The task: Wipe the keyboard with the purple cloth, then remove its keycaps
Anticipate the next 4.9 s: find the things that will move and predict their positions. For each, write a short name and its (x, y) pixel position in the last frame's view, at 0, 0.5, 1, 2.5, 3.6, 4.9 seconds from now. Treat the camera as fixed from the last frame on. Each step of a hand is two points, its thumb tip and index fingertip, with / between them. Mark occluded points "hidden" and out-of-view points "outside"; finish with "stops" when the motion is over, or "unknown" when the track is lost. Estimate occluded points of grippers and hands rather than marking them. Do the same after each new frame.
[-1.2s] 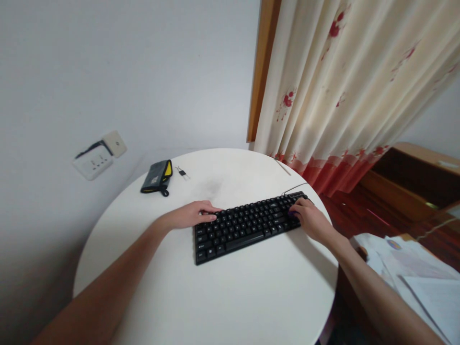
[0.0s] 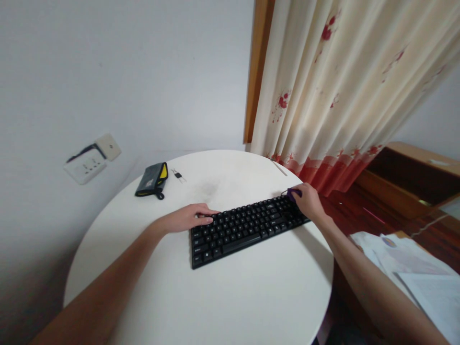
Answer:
purple cloth: (294, 193) (293, 198) (311, 223) (316, 204) (321, 216) (330, 206)
right hand: (296, 191)/(293, 190) (296, 201)/(291, 201) (313, 224)/(309, 224) (314, 205)/(311, 204) (321, 217)/(316, 217) (326, 207)/(321, 207)

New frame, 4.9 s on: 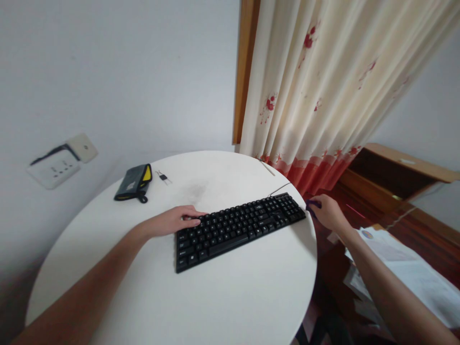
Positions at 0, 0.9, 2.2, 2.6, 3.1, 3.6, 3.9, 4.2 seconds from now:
purple cloth: (313, 204) (308, 224) (280, 234) (242, 255) (160, 288) (155, 254) (174, 223) (181, 221)
left hand: (201, 222)/(210, 216) (201, 222)/(210, 216) (199, 226)/(209, 218) (198, 228)/(208, 221) (197, 227)/(207, 220) (183, 209)/(190, 214) (175, 219)/(173, 224) (172, 230)/(171, 231)
right hand: (309, 205)/(305, 205) (307, 218)/(305, 217) (279, 235)/(275, 232) (247, 253)/(241, 253) (170, 295)/(165, 295) (162, 255)/(161, 252) (180, 219)/(175, 224) (185, 216)/(178, 222)

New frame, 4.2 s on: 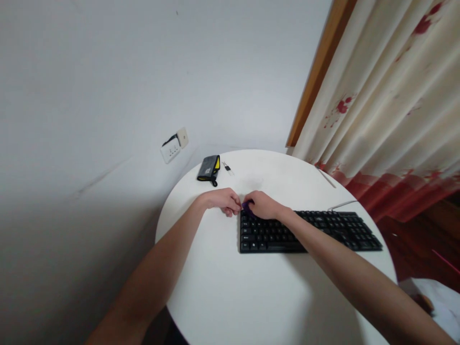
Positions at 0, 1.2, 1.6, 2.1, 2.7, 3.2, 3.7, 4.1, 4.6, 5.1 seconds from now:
purple cloth: (247, 206) (322, 205) (365, 209) (339, 205) (343, 213) (360, 236) (346, 238) (325, 212) (335, 223) (360, 222)
right hand: (252, 203)/(244, 207) (325, 205)/(316, 205) (369, 208)/(360, 209) (340, 207)/(335, 207) (348, 217)/(344, 216) (364, 238)/(359, 241) (344, 239)/(340, 239) (328, 210)/(324, 213) (338, 227)/(332, 227) (359, 214)/(353, 215)

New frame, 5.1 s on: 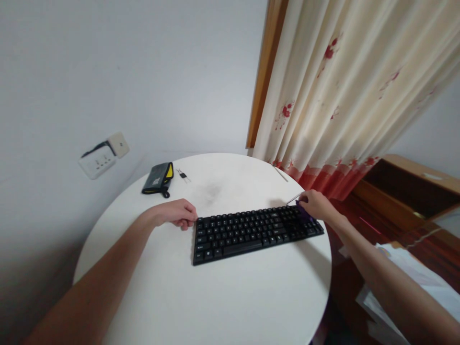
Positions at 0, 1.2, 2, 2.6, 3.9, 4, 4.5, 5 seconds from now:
purple cloth: (303, 211) (322, 217) (279, 214) (229, 226) (195, 223) (195, 224) (202, 223) (214, 220)
right hand: (301, 204)/(298, 205) (321, 216)/(318, 215) (272, 218)/(267, 215) (224, 237)/(220, 238) (197, 224)/(195, 227) (196, 224)/(196, 229) (204, 224)/(202, 229) (218, 221)/(216, 226)

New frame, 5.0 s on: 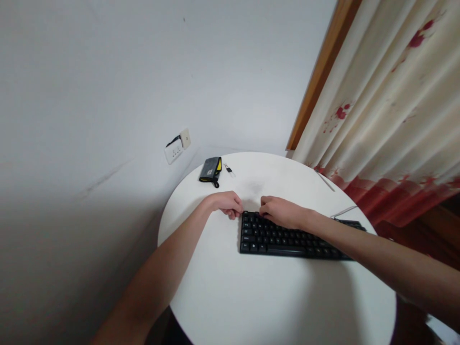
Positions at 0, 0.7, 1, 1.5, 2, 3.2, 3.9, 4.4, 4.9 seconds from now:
purple cloth: (262, 214) (245, 214) (246, 213) (246, 214) (260, 217) (343, 217) (384, 222) (351, 218) (349, 218)
right hand: (266, 215)/(263, 220) (244, 214)/(240, 214) (249, 216)/(240, 214) (249, 215)/(246, 219) (266, 217)/(261, 222) (352, 222)/(344, 225) (384, 222)/(377, 225) (358, 221)/(343, 221) (353, 221)/(342, 223)

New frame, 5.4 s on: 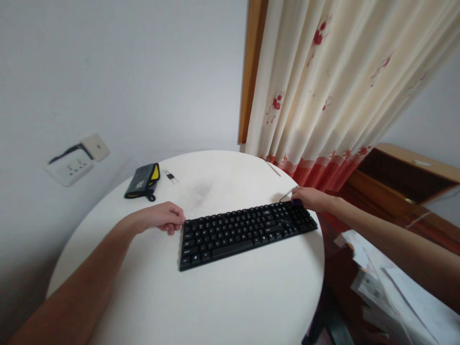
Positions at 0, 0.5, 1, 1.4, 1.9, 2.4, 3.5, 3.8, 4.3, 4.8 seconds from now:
purple cloth: (296, 200) (303, 201) (319, 188) (280, 168) (258, 166) (254, 162) (257, 167) stops
black wire keycap puller: (170, 176) (170, 176) (170, 176) (170, 176) (170, 176) (170, 176) (170, 176) (170, 176) (170, 176) (187, 184)
left hand: (184, 225)/(181, 228) (184, 224)/(181, 228) (182, 225)/(180, 228) (179, 225)/(180, 228) (177, 224)/(179, 227) (176, 225)/(180, 228) (186, 220)/(185, 222) (176, 197)/(180, 189) (178, 197)/(181, 190) (178, 188)/(181, 188)
right hand: (300, 202)/(295, 206) (309, 203)/(304, 207) (315, 181)/(309, 182) (275, 164)/(272, 162) (255, 172)/(260, 169) (251, 167)/(258, 163) (288, 208)/(292, 199) (264, 196)/(267, 187) (229, 201)/(226, 200) (221, 206)/(214, 210)

